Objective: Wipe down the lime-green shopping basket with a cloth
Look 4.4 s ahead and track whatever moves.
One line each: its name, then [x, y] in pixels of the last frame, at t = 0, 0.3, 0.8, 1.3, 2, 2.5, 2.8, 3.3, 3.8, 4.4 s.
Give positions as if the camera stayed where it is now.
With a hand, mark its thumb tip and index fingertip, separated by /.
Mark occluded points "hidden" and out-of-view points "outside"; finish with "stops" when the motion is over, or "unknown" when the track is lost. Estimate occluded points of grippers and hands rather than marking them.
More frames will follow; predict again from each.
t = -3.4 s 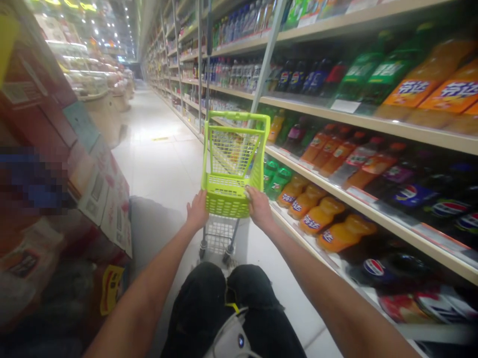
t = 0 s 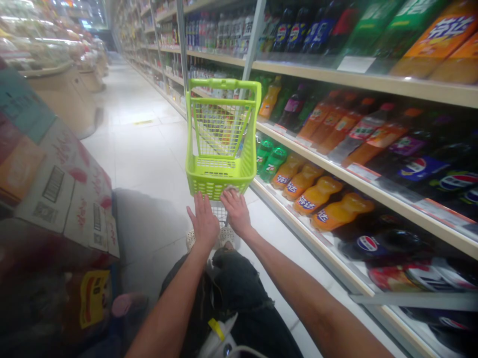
small white cloth: [231, 191] [240, 186] [234, 192] [216, 196] [207, 196] [211, 196] [225, 185] [234, 194] [239, 201] [225, 198]
left hand: [212, 210]/[206, 189] [209, 215]/[205, 196] [211, 205]/[200, 188] [202, 202]/[192, 185] [193, 209]/[189, 187] [197, 206]/[195, 184] [204, 204]/[202, 182] [217, 205]/[219, 184] [220, 207]/[223, 187] [208, 206]/[209, 186]
right hand: [228, 198]/[219, 190] [239, 197]/[229, 187] [235, 201]/[225, 192] [216, 201]/[208, 194] [206, 201]/[197, 194] [211, 200]/[202, 194] [225, 195]/[215, 187] [234, 202]/[224, 193] [240, 203]/[231, 196] [225, 202]/[217, 195]

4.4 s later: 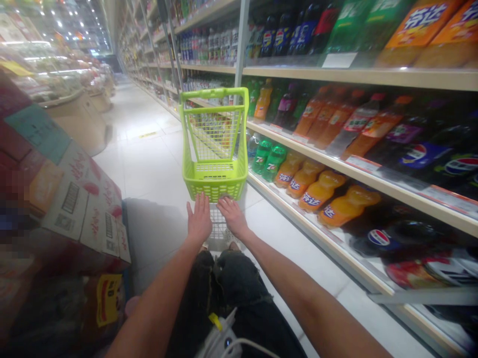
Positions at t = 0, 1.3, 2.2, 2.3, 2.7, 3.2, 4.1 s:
lime-green shopping basket cart: [215, 150] [214, 152] [209, 161] [207, 162] [206, 163] [207, 160] [206, 158]
small white cloth: [223, 200] [198, 183] [240, 179] [249, 176] [216, 192] [213, 189] [225, 187]
left hand: [207, 208]/[207, 189] [189, 194]/[189, 175] [199, 211]/[203, 187] [198, 215]/[202, 189] [195, 220]/[197, 193] [195, 216]/[195, 192] [194, 211]/[197, 187]
right hand: [223, 203]/[215, 197] [201, 193]/[191, 186] [238, 183]/[228, 177] [244, 182]/[235, 175] [221, 195]/[209, 189] [216, 198]/[203, 189] [227, 191]/[219, 180]

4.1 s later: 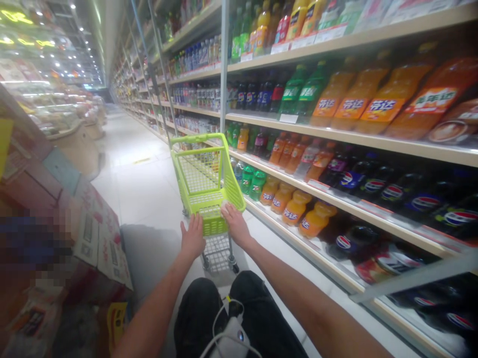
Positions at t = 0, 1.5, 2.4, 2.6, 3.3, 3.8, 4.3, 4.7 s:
lime-green shopping basket cart: [208, 186] [219, 187] [221, 186] [222, 184] [221, 186] [220, 193] [221, 197] [223, 201]
small white cloth: [224, 208] [240, 207] [223, 211] [238, 207] [240, 208] [263, 206] [272, 207] [271, 207]
left hand: [201, 229]/[202, 209] [239, 288]/[235, 286] [218, 226]/[215, 218] [209, 209]/[215, 199] [226, 210]/[224, 208] [235, 208]/[233, 198] [228, 210]/[226, 193] [212, 209]/[215, 192]
right hand: [225, 211]/[218, 203] [241, 210]/[233, 202] [228, 215]/[219, 207] [239, 210]/[231, 202] [246, 213]/[236, 204] [265, 211]/[256, 201] [273, 211]/[267, 200] [271, 214]/[263, 201]

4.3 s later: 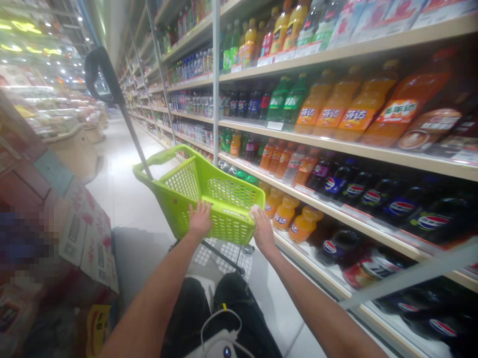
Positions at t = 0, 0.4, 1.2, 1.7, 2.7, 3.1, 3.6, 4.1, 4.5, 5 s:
lime-green shopping basket cart: [206, 200] [207, 203] [206, 210] [206, 213] [212, 222] [218, 220] [214, 213] [207, 213] [204, 212] [203, 209]
small white cloth: [255, 210] [253, 210] [248, 208] [230, 208] [174, 204] [188, 205] [204, 205] [204, 205] [215, 205] [225, 207]
left hand: [213, 212]/[211, 196] [196, 211]/[200, 195] [178, 215]/[182, 196] [171, 220]/[176, 200] [156, 226]/[155, 204] [167, 221]/[174, 201] [173, 214]/[179, 198] [183, 213]/[187, 198] [194, 218]/[199, 201] [208, 220]/[213, 205]
right hand: [256, 214]/[250, 204] [254, 217]/[246, 204] [249, 210]/[241, 200] [231, 211]/[223, 200] [177, 209]/[166, 198] [191, 211]/[180, 200] [207, 210]/[198, 199] [208, 209]/[200, 199] [218, 209]/[211, 200] [229, 212]/[222, 201]

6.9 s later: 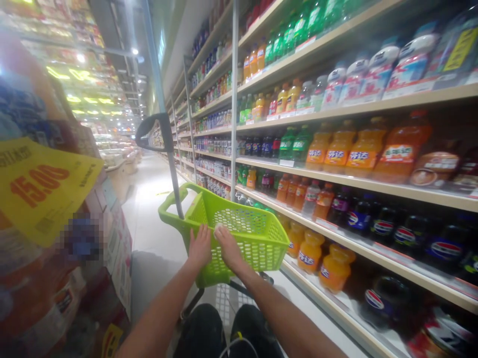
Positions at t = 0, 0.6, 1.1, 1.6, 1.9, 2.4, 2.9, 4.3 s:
small white cloth: [219, 229] [170, 168] [173, 193] [175, 190] [178, 206] [178, 210] [180, 208] [189, 218]
left hand: [206, 238]/[209, 220] [177, 215]/[173, 196] [170, 218]/[167, 199] [171, 218]/[168, 200] [171, 221]/[169, 202] [173, 225]/[170, 206] [175, 225]/[170, 206] [179, 227]/[176, 206]
right hand: [224, 233]/[214, 223] [178, 175]/[167, 167] [180, 198]/[169, 190] [182, 195]/[171, 188] [182, 211]/[173, 204] [182, 215]/[174, 208] [183, 213]/[176, 206] [191, 221]/[184, 215]

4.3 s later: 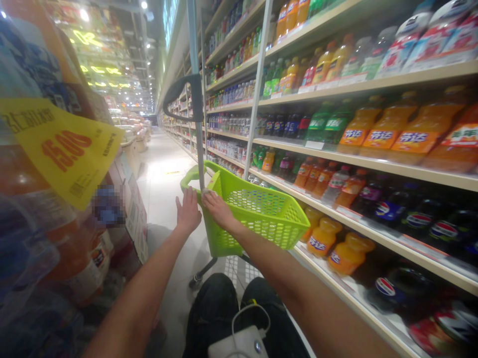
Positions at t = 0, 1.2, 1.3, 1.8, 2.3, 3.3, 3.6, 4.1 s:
small white cloth: [207, 196] [207, 223] [208, 210] [212, 224] [212, 203] [213, 218] [222, 197] [222, 214]
left hand: [198, 203]/[195, 183] [198, 227]/[199, 210] [197, 225]/[197, 207] [201, 228]/[202, 210] [204, 223]/[204, 204] [208, 222]/[208, 206] [209, 219]/[209, 202] [214, 224]/[216, 208]
right hand: [209, 198]/[201, 192] [211, 227]/[204, 220] [211, 218]/[204, 211] [214, 228]/[207, 222] [216, 210]/[208, 203] [217, 222]/[210, 216] [224, 208]/[216, 200] [224, 221]/[217, 214]

